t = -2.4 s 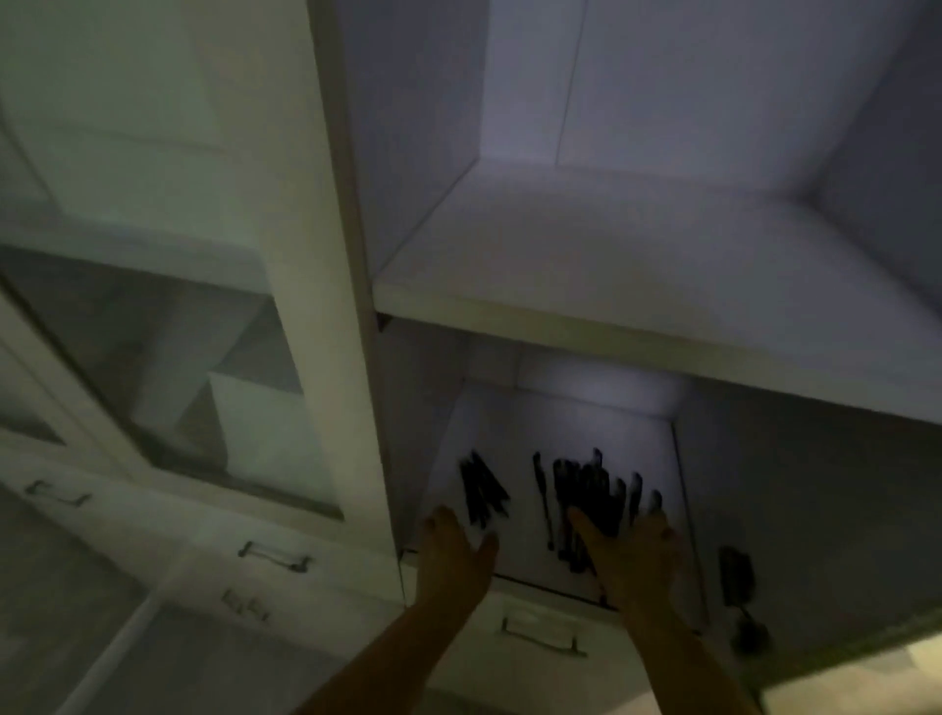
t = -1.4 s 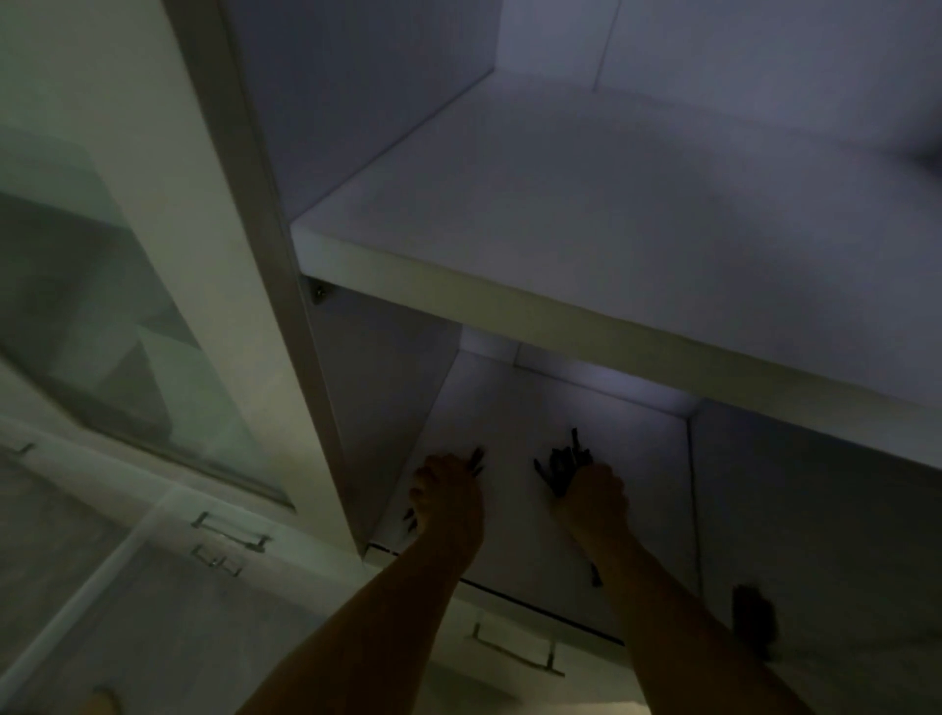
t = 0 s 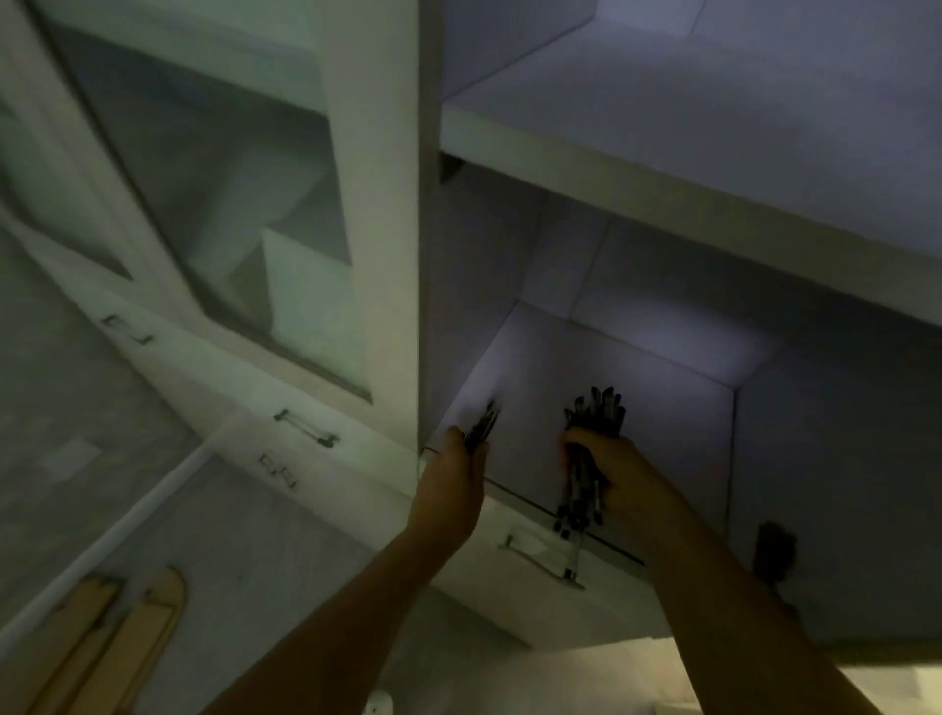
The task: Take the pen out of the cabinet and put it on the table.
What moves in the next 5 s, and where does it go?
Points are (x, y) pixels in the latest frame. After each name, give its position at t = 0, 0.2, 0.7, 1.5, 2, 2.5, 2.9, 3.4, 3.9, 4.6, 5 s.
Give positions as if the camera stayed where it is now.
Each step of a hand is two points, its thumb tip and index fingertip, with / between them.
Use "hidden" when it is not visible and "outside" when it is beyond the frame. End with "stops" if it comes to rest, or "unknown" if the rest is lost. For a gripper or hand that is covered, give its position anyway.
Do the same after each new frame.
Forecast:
bunch of black gel pens: (587, 464) (529, 508) outside hidden hidden hidden hidden hidden hidden hidden hidden
bunch of pen refills: (477, 435) (375, 528) outside hidden hidden hidden hidden hidden hidden hidden hidden
left hand: (481, 442)/(474, 448) (382, 538)/(379, 553) outside unknown
right hand: (558, 443)/(561, 454) (499, 490)/(502, 505) outside unknown

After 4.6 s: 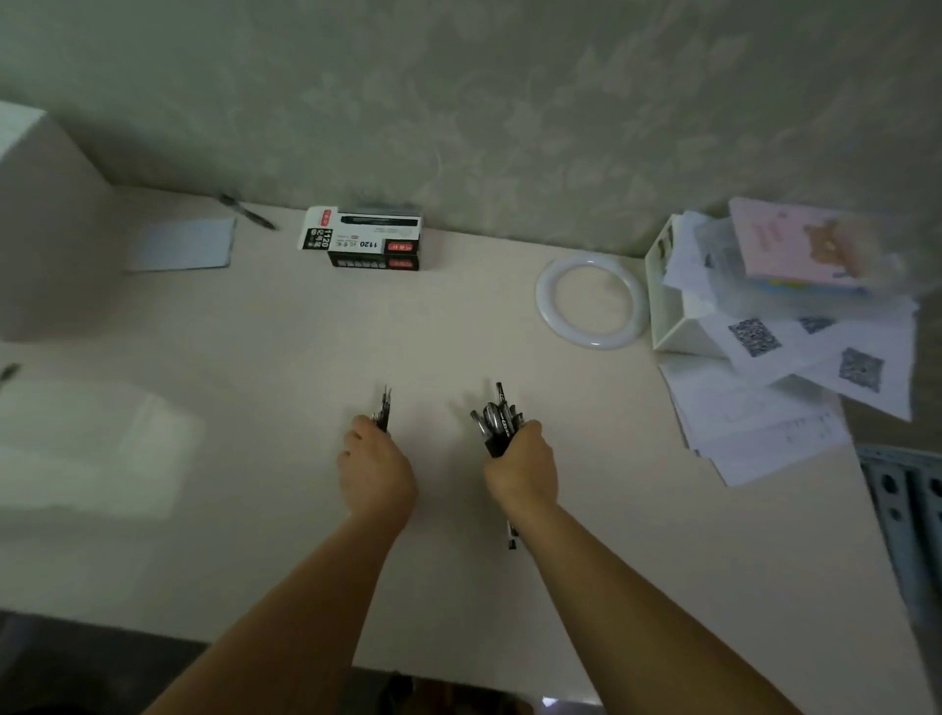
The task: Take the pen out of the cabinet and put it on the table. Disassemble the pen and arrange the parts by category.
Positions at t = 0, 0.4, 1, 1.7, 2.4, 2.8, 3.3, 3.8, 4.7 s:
bunch of black gel pens: (506, 450) (487, 428) (484, 454) (484, 484) (453, 495) stops
bunch of pen refills: (381, 417) (367, 422) (390, 434) (370, 466) (369, 486) stops
clear gel pen with black grip: hidden hidden hidden hidden (434, 422) (431, 399) (415, 428) (399, 442) (370, 418)
pen cap with black clip: hidden hidden hidden hidden (439, 388) (460, 386) (447, 438) (431, 441) (420, 447)
left hand: (374, 442)/(368, 436) (384, 425)/(361, 419) (407, 413)/(375, 371) (406, 418)/(382, 378) (416, 429)/(414, 417) (418, 392)/(418, 405) (422, 432)/(432, 415) (417, 443)/(405, 444) (388, 415)/(381, 418)
right hand: (502, 464)/(516, 442) (460, 423)/(506, 397) (443, 417)/(513, 377) (443, 423)/(448, 419) (429, 383)/(440, 394) (442, 376)/(442, 387) (436, 428)/(439, 426) (422, 435)/(421, 434) (420, 447)/(419, 441)

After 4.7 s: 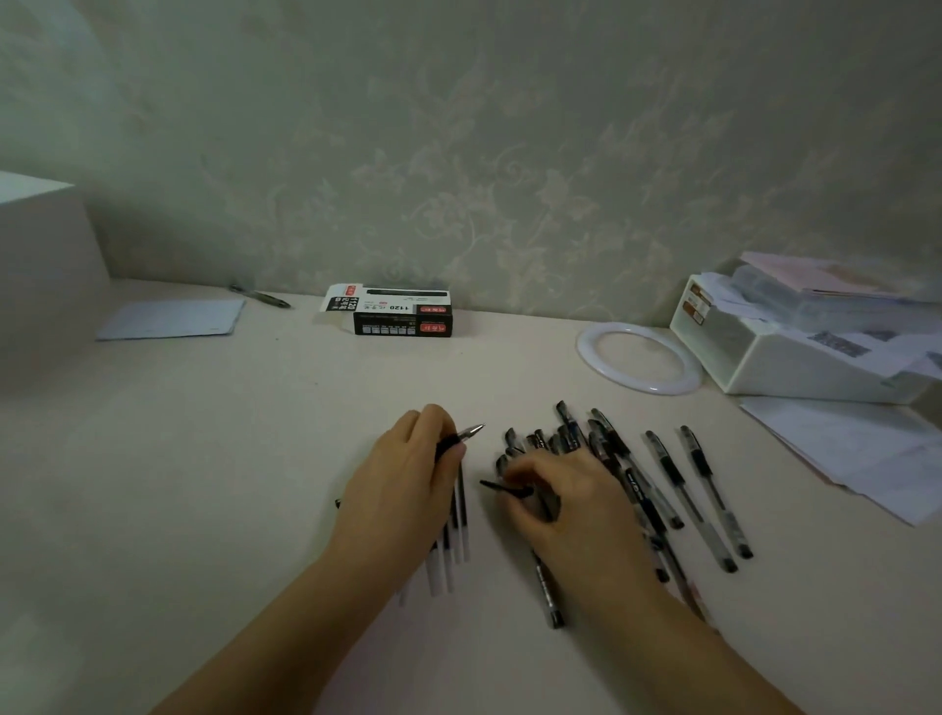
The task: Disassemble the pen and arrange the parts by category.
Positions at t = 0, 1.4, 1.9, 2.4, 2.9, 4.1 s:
clear gel pen with black grip: (434, 448) (460, 462) (462, 458) (464, 443) stops
pen cap with black clip: (508, 488) (496, 513) stops
small silver pen tip cone: (473, 431) (516, 459) (511, 458) (535, 428) (533, 438) (489, 484)
thin pen refill: hidden hidden hidden (511, 435) (496, 430) (529, 409)
left hand: (460, 442)/(449, 448) (492, 459)/(494, 458) (496, 458)/(501, 454) (488, 441)/(504, 432) (474, 435)/(486, 430) (485, 438)/(494, 423)
right hand: (502, 497)/(502, 482) (498, 470)/(501, 429) (513, 443)/(511, 435) (540, 415)/(534, 420) (532, 437)/(530, 433) (573, 385)/(559, 387)

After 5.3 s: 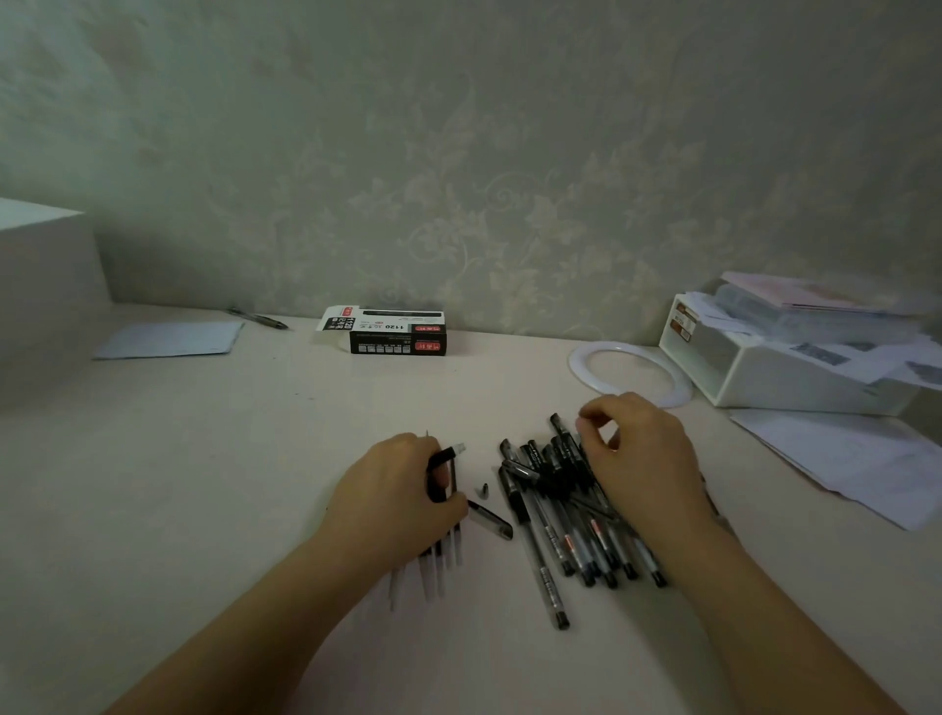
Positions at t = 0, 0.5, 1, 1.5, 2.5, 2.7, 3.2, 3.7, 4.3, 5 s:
clear gel pen with black grip: (427, 464) (430, 464) (421, 454) (451, 444) (448, 461) (447, 460) (447, 456) (442, 441) (444, 454) (443, 457)
small silver pen tip cone: (483, 489) (483, 489) (483, 489) (483, 489) (483, 489) (483, 489) (483, 489) (483, 489) (515, 422) (515, 424)
thin black pen refill: hidden hidden (438, 442) (527, 414) (555, 406) (555, 406) (554, 400) (493, 407) (489, 436) (491, 434)
left hand: (461, 488)/(440, 486) (439, 474)/(425, 483) (425, 448)/(411, 467) (498, 450)/(486, 455) (488, 446)/(496, 455) (488, 447)/(493, 457) (484, 437)/(498, 446) (477, 426)/(488, 427) (480, 441)/(486, 448) (483, 443)/(494, 445)
right hand: (582, 419)/(580, 418) (512, 425)/(507, 425) (515, 446)/(508, 444) (513, 424)/(508, 434) (561, 397)/(547, 405) (561, 397)/(549, 405) (561, 395)/(547, 400) (499, 447)/(490, 430) (525, 421)/(518, 417) (521, 423)/(516, 417)

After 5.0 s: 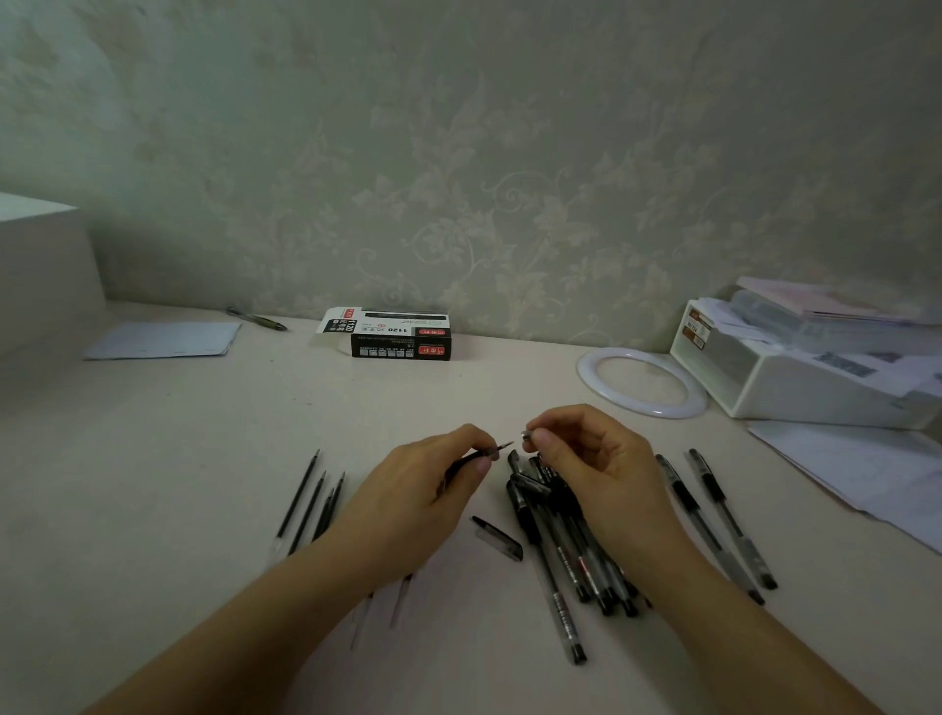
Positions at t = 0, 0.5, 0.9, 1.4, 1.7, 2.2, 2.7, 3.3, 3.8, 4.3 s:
clear gel pen with black grip: (449, 470) (461, 475) (463, 476) (457, 472) (458, 469) (441, 466) (459, 477) (464, 479) (280, 446) (279, 457)
pen cap with black clip: (497, 538) (497, 538) (497, 538) (497, 538) (497, 538) (522, 462) (517, 473) (522, 477) (309, 416) (301, 436)
small silver pen tip cone: (527, 436) (507, 466) (511, 470) (507, 466) (509, 465) (492, 459) hidden hidden hidden hidden
left hand: (492, 456)/(503, 458) (502, 470)/(505, 474) (503, 475)/(506, 470) (499, 470)/(503, 465) (499, 472)/(499, 468) (473, 461)/(480, 456) (496, 482)/(489, 470) (499, 484)/(492, 478) (299, 427)/(279, 430) (297, 436)/(266, 438)
right hand: (533, 435)/(529, 429) (511, 455)/(513, 481) (511, 453)/(518, 488) (509, 458)/(506, 469) (510, 451)/(511, 483) (511, 471)/(511, 469) (505, 482)/(508, 463) (504, 485)/(508, 473) (541, 467)/(559, 462) (546, 476)/(558, 481)

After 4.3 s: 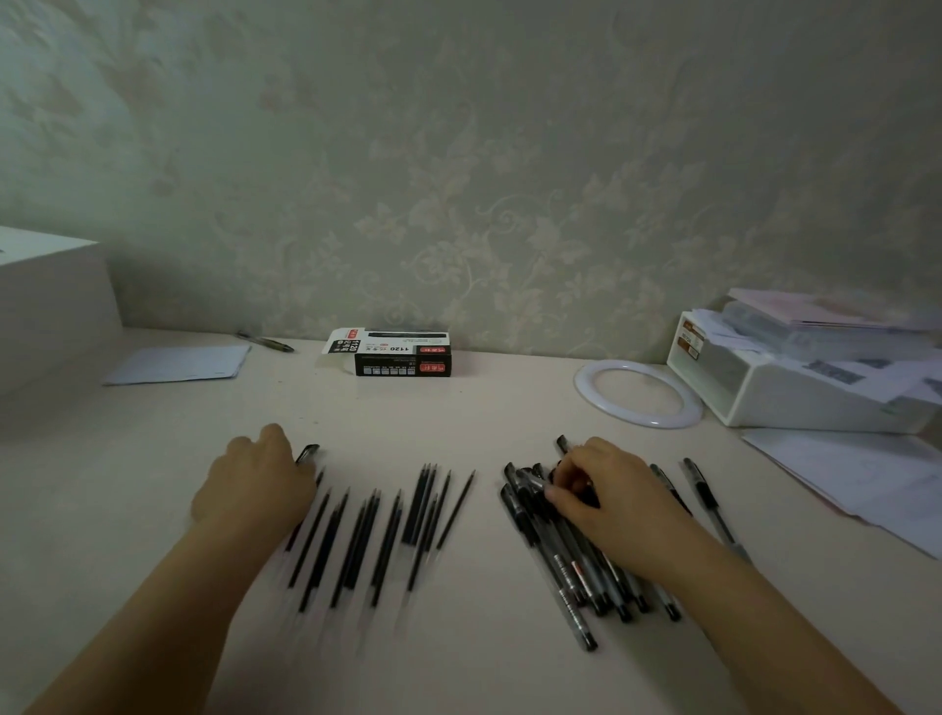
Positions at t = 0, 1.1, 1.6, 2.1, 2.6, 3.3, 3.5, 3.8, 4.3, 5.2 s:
clear gel pen with black grip: (287, 475) (266, 512) stops
clear gel pen with black grip: hidden (472, 482) (423, 443) (447, 471) (462, 478) (479, 490) (476, 482) (469, 476) (472, 476) (462, 462)
pen cap with black clip: hidden (516, 465) (516, 460) (486, 526) stops
small silver pen tip cone: hidden hidden (453, 422) (482, 459) (502, 476) (503, 490) (501, 481) (511, 475) (507, 473) hidden
left hand: (304, 454)/(275, 457) (506, 484)/(479, 494) (457, 439)/(427, 449) (470, 472)/(458, 471) (489, 478)/(487, 480) (487, 483)/(494, 493) (487, 477)/(492, 488) (487, 473)/(489, 482) (490, 473)/(495, 479) (465, 457)/(492, 443)
right hand: (541, 488)/(553, 492) (504, 461)/(502, 471) (523, 462)/(527, 458) (480, 522)/(501, 510) (508, 470)/(507, 486) (506, 495)/(497, 491) (504, 476)/(503, 458) (505, 483)/(499, 463) (505, 468)/(502, 468) (492, 535)/(479, 527)

